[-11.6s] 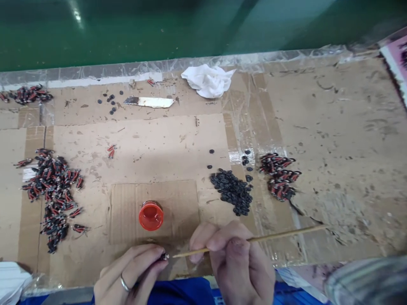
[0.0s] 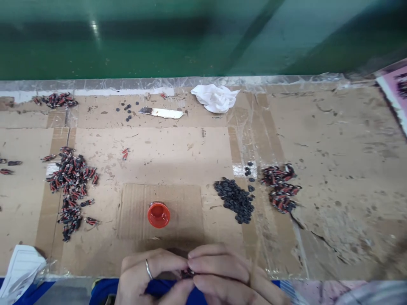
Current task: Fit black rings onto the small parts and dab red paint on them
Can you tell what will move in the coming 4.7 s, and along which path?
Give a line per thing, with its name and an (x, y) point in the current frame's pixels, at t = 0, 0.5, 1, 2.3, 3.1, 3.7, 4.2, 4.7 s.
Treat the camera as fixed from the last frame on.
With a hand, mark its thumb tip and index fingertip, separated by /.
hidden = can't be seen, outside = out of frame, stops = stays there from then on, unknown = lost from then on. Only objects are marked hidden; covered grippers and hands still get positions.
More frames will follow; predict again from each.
thin wooden stick: hidden hidden (248, 257) (204, 237) (206, 247) (207, 240) (201, 239) (246, 245)
small red and black part: (92, 222) (92, 221) hidden (94, 267) (120, 253) (136, 247) (142, 244) (159, 252)
left hand: (192, 279)/(192, 269) (87, 241)/(91, 215) unknown

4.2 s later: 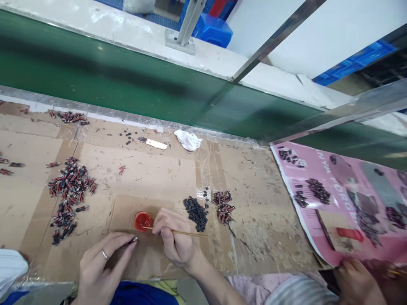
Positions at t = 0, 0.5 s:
thin wooden stick: (175, 232) (199, 238)
small red and black part: (133, 241) (143, 250)
left hand: (133, 249)/(132, 242) (140, 260)/(140, 250)
right hand: (155, 229)/(149, 230) (196, 235)/(178, 243)

